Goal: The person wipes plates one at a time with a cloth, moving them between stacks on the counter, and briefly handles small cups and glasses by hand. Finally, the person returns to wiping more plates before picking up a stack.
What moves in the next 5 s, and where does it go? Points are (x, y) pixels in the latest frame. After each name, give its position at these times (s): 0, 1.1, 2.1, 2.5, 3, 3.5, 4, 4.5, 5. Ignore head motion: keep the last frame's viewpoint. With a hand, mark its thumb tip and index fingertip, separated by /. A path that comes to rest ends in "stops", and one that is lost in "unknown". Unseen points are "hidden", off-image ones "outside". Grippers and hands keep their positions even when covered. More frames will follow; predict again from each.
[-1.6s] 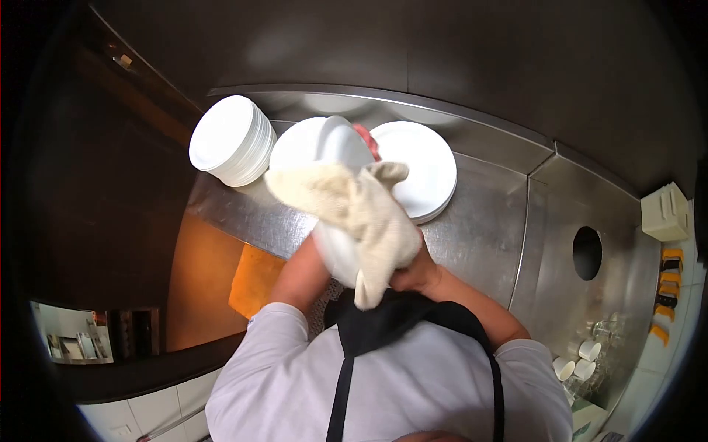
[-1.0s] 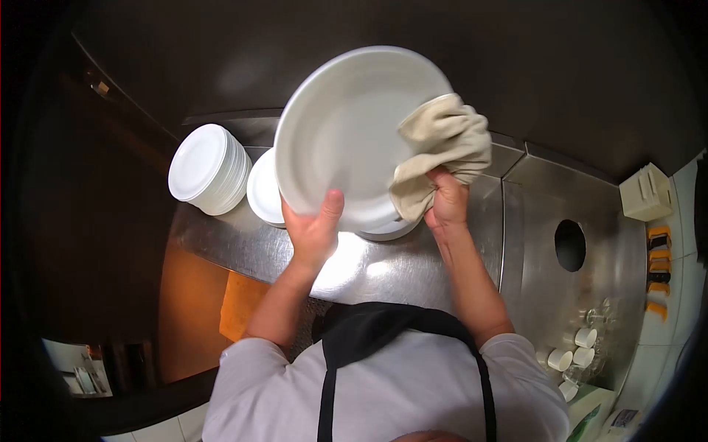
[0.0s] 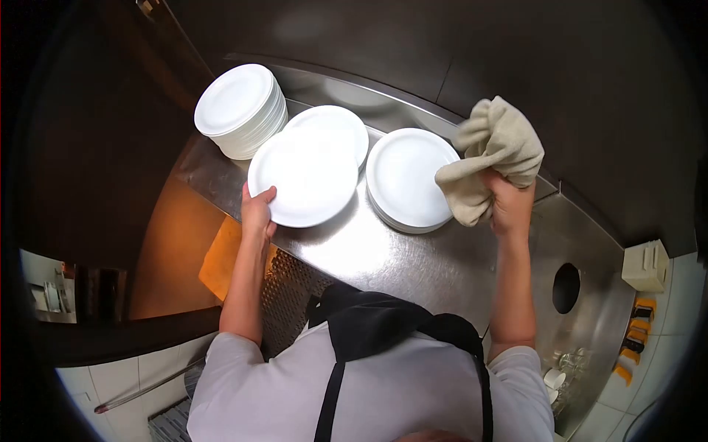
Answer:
beige cloth: (494, 155) (397, 163) (411, 208) (444, 183) (424, 209) (365, 210) (360, 209) (404, 198) (407, 193)
white plate: (303, 177) (325, 140) stops
white plate: (413, 177) (413, 177) (413, 177) (419, 177) (402, 189) (373, 211) (375, 209) (354, 203) (348, 205)
left hand: (275, 189)/(260, 173) (334, 181)/(315, 167) (382, 212)/(373, 170) (397, 148)/(381, 136) (416, 111)/(435, 121) (386, 139)/(410, 156) (391, 144)/(410, 155) (377, 138)/(391, 135) (363, 137)/(381, 143)
right hand: (479, 167)/(490, 145) (377, 192)/(390, 155) (399, 235)/(403, 197) (447, 188)/(468, 171) (436, 207)/(454, 171) (370, 246)/(396, 154) (356, 241)/(386, 149) (400, 202)/(415, 172) (392, 217)/(406, 190)

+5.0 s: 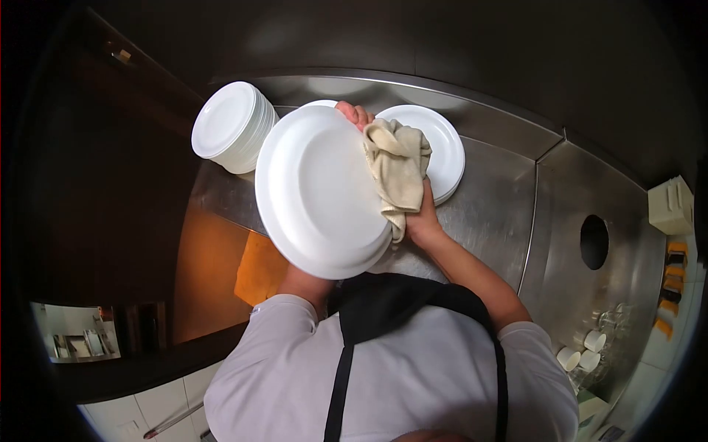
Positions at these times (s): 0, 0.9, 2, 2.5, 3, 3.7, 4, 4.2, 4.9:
beige cloth: (396, 169) (445, 131) (470, 92) (450, 145) (379, 165) (377, 167) (437, 133) (416, 185) (406, 176)
white plate: (327, 192) (395, 128) (315, 165) (297, 160) (316, 141) stops
left hand: (331, 124)/(351, 125) (376, 71)/(339, 23) (284, 181)/(274, 169) (278, 180)/(268, 174) (291, 164)/(275, 164) (402, 203)/(372, 161) (400, 199)/(355, 161) (396, 199)/(360, 165) (388, 119)/(382, 108)
right hand: (385, 196)/(396, 167) (450, 140)/(456, 123) (480, 95)/(493, 80) (454, 138)/(469, 112) (372, 191)/(374, 151) (374, 195)/(367, 155) (428, 154)/(434, 121) (408, 203)/(421, 175) (387, 206)/(389, 167)

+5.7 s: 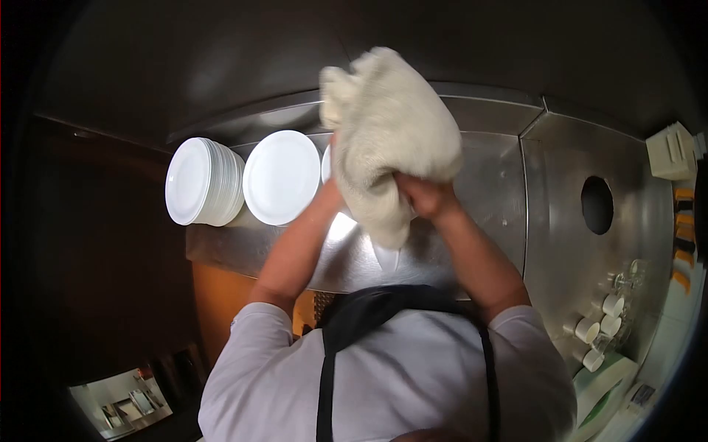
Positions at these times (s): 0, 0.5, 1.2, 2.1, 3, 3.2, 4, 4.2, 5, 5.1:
beige cloth: (389, 138) (234, 179) (186, 258) (340, 146) (425, 183) (439, 180) (356, 144) (339, 176) (348, 163) (350, 187)
white plate: (382, 210) (250, 218) (234, 199) (265, 136) (271, 222) (272, 209) (275, 180) stops
left hand: (370, 115)/(376, 111) (254, 159)/(278, 156) (237, 177)/(262, 185) (216, 206)/(213, 174) (257, 246)/(255, 234) (262, 236)/(257, 225) (283, 222)/(248, 208) (282, 224)/(244, 211) (387, 227)/(339, 196) (388, 237)/(358, 202)
right hand: (380, 176)/(391, 122) (228, 232)/(229, 163) (205, 285)/(167, 259) (315, 155)/(332, 124) (426, 217)/(424, 181) (437, 213)/(441, 179) (341, 173)/(360, 136) (337, 211)/(343, 170) (342, 197)/(330, 156) (352, 225)/(334, 188)

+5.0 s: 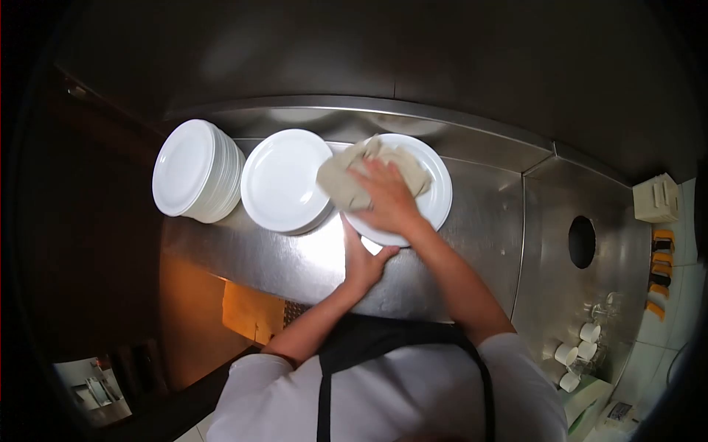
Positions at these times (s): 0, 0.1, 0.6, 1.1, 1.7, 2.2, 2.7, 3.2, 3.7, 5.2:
beige cloth: (368, 177) (368, 202) (385, 158) (421, 207) (458, 202) (380, 204) (268, 284) (400, 149) (194, 193) (364, 170)
white plate: (398, 190) (398, 190) (398, 190) (398, 190) (404, 186) (321, 193) (241, 262) (265, 99) (194, 241) (277, 175)
left hand: (399, 248)/(351, 210) (394, 257)/(366, 218) (397, 247)/(343, 210) (358, 238)/(355, 202) (395, 143)/(369, 130) (355, 171)/(389, 185) (248, 208)/(272, 213) (170, 212)/(155, 153) (188, 242)/(198, 214) (286, 213)/(259, 197)
right hand: (356, 211)/(352, 168) (365, 242)/(353, 202) (371, 192)/(375, 150) (412, 229)/(429, 204) (436, 213)/(464, 205) (362, 258)/(375, 201) (300, 299)/(265, 234) (390, 172)/(414, 133) (198, 183)/(175, 129) (351, 201)/(354, 156)

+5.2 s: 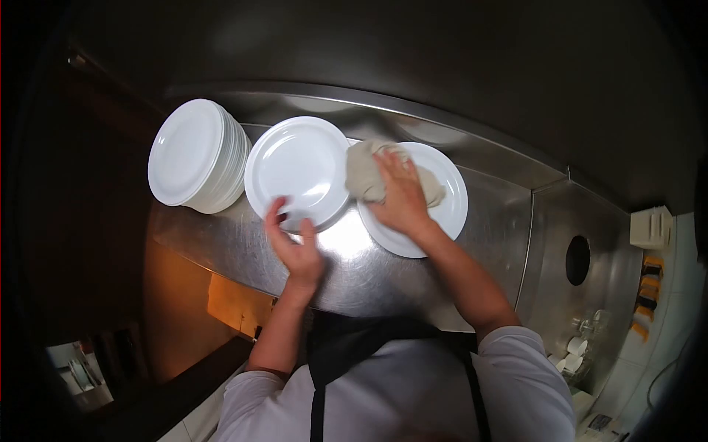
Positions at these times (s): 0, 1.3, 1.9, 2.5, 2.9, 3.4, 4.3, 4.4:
beige cloth: (385, 173) (386, 257) (218, 329) (394, 198) (403, 200) (321, 223) (432, 219) (444, 199)
white plate: (413, 199) (325, 236) (249, 276) (328, 153) (296, 222) (296, 273) (293, 187) (292, 194)
left hand: (303, 215)/(274, 195) (353, 169)/(389, 194) (249, 164)/(285, 197) (228, 113)/(214, 80) (252, 226)/(237, 189) (267, 241)/(260, 220) (271, 203)/(250, 203) (286, 220)/(254, 218)
right hand: (368, 204)/(377, 157) (362, 292)/(377, 234) (239, 353)/(209, 305) (398, 207)/(427, 186) (400, 200)/(419, 175) (347, 231)/(369, 183) (411, 243)/(425, 203) (424, 222)/(442, 185)

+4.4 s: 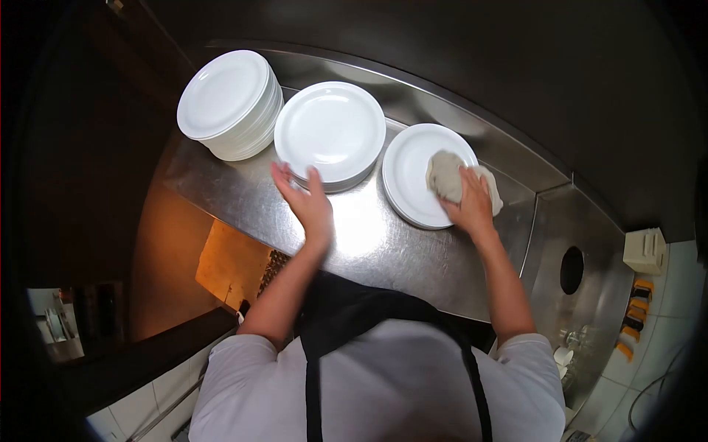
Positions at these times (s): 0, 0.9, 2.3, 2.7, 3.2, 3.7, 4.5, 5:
beige cloth: (459, 180) (387, 203) (360, 269) (275, 258) (329, 205) (386, 152) (448, 107) (490, 188)
white plate: (430, 176) (430, 176) (361, 177) (295, 172) (303, 121) (339, 85) (292, 194) (302, 171)
left hand: (312, 171)/(278, 166) (402, 251)/(399, 227) (373, 140)/(405, 153) (331, 138)/(370, 152) (274, 53)/(277, 71) (264, 103)/(267, 72) (255, 192)/(259, 174) (271, 182)/(265, 171)
right hand: (439, 199)/(459, 167) (384, 228)/(391, 187) (365, 295)/(361, 228) (303, 296)/(264, 249) (308, 232)/(326, 167) (380, 152)/(391, 135) (463, 124)/(483, 105) (505, 190)/(511, 178)

